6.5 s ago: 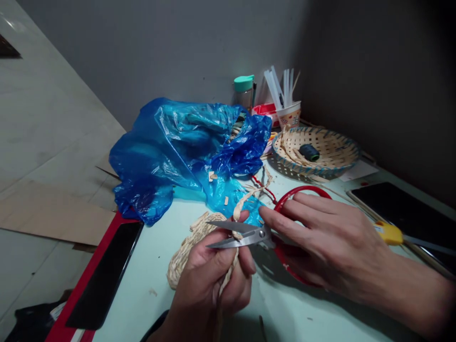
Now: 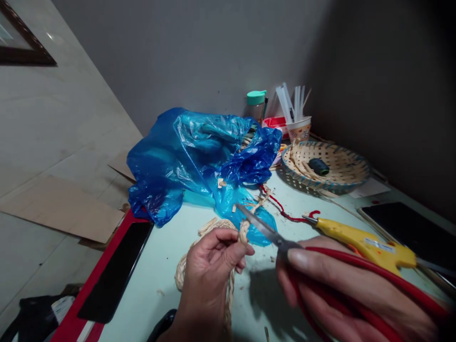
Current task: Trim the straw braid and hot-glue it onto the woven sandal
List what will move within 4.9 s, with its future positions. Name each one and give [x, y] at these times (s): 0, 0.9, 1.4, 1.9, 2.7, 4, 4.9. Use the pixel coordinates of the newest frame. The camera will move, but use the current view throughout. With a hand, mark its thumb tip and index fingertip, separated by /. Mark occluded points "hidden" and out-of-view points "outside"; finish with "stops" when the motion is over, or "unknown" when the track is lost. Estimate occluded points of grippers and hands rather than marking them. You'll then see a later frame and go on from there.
red-handled scissors: [292, 255] [306, 210] [323, 198] [286, 228] [281, 237] [282, 232] [296, 212]
straw braid: [241, 239] [269, 252] [282, 244] [246, 236] [237, 238] [231, 229] [243, 234]
left hand: [249, 238]/[240, 238] [265, 260]/[263, 249] [277, 246]/[278, 254] [247, 225]/[251, 231] [249, 230]/[245, 227] [240, 226]/[234, 217] [251, 233]/[250, 225]
right hand: [282, 239]/[281, 291] [281, 235]/[280, 208] [295, 216]/[296, 189] [285, 234]/[271, 225] [289, 241]/[273, 231] [292, 233]/[284, 230] [288, 219]/[280, 216]

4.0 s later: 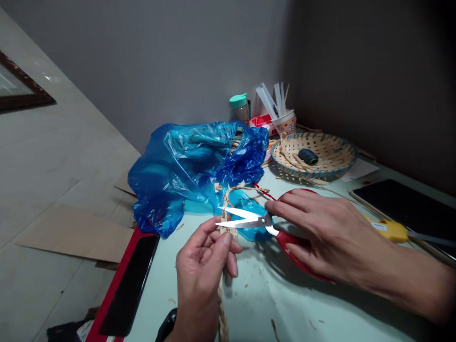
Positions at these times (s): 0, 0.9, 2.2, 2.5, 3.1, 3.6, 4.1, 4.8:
red-handled scissors: [274, 226] [284, 205] [274, 232] [274, 230] [280, 213] [289, 203] [276, 212] [272, 233]
straw braid: [224, 231] [236, 233] [233, 237] [234, 235] [235, 235] [251, 235] [247, 236] [233, 230]
left hand: [231, 227]/[227, 219] [241, 232]/[243, 224] [243, 233]/[247, 250] [243, 234]/[244, 252] [241, 231]/[243, 229] [259, 239]/[254, 243] [250, 237]/[255, 236] [240, 228]/[250, 255]
right hand: [281, 226]/[276, 225] [278, 213]/[271, 212] [280, 233]/[275, 232] [281, 223]/[277, 231] [277, 215]/[270, 214] [274, 209]/[268, 203] [282, 221]/[269, 213] [282, 232]/[273, 232]

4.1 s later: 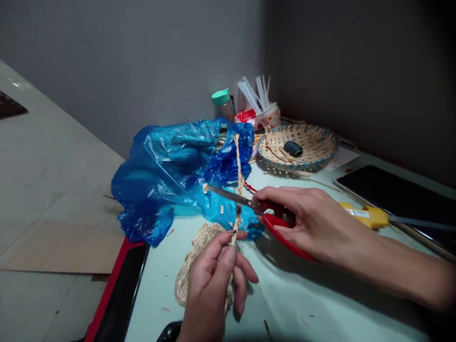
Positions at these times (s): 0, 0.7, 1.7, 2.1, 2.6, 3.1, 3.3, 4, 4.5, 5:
red-handled scissors: [262, 210] [260, 231] [265, 214] [263, 214] [261, 218] [260, 223] [261, 225] [267, 210] [267, 208] [261, 223]
straw braid: [234, 237] [218, 234] [222, 231] [215, 228] [202, 227] [212, 228] [214, 228] [223, 230] [216, 234] [216, 236]
left hand: [236, 239]/[244, 236] [225, 232]/[236, 259] [221, 231]/[231, 236] [210, 230]/[218, 222] [202, 227]/[206, 217] [219, 230]/[208, 218] [220, 231]/[212, 221] [225, 235]/[226, 234] [217, 227]/[221, 215] [216, 228]/[225, 225]
right hand: [268, 219]/[255, 212] [269, 230]/[260, 231] [273, 213]/[260, 210] [269, 213]/[255, 203] [269, 217]/[264, 217] [269, 222]/[266, 225] [272, 225]/[260, 227] [273, 214]/[260, 215] [275, 213]/[259, 213] [269, 222]/[254, 213]

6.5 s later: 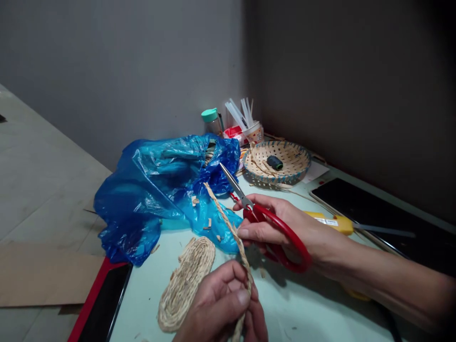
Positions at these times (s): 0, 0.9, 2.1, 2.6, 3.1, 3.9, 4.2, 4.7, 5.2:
red-handled scissors: [254, 210] [246, 239] [244, 245] [245, 243] [246, 243] [246, 234] [246, 235] [261, 199] [255, 210]
straw braid: [244, 258] [202, 252] [189, 258] [191, 258] [200, 257] [204, 253] [204, 252] [219, 254] [243, 263]
left hand: [252, 284]/[252, 294] [209, 250]/[221, 254] [185, 243]/[196, 222] [190, 242]/[198, 224] [200, 249]/[209, 231] [207, 254]/[215, 236] [207, 255]/[212, 235] [220, 261]/[225, 236] [249, 268]/[247, 273]
right hand: [233, 242]/[241, 215] [247, 242]/[240, 240] [257, 239]/[246, 245] [256, 240]/[241, 239] [252, 232]/[241, 234] [254, 233]/[249, 235] [253, 229]/[246, 233] [239, 208]/[244, 209] [236, 244]/[249, 226]

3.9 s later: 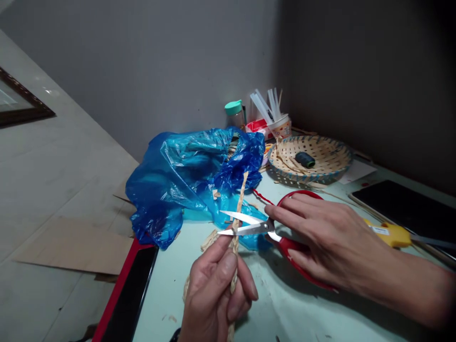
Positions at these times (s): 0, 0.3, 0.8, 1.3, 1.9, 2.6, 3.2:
red-handled scissors: [276, 232] [276, 233] [297, 196] [291, 208] [283, 222] [291, 211] [294, 208]
straw braid: [234, 245] [235, 245] [249, 249] [274, 261] [270, 264] [270, 261] [276, 263]
left hand: [239, 246]/[244, 230] [239, 248]/[241, 229] [253, 255]/[254, 231] [282, 267]/[276, 271] [275, 266]/[270, 274] [282, 271]/[271, 280] [295, 278]/[278, 293]
right hand: [286, 232]/[279, 233] [286, 227]/[275, 231] [272, 204]/[275, 206] [269, 241]/[282, 223] [264, 256]/[267, 223] [263, 245]/[268, 211] [266, 235]/[272, 195]

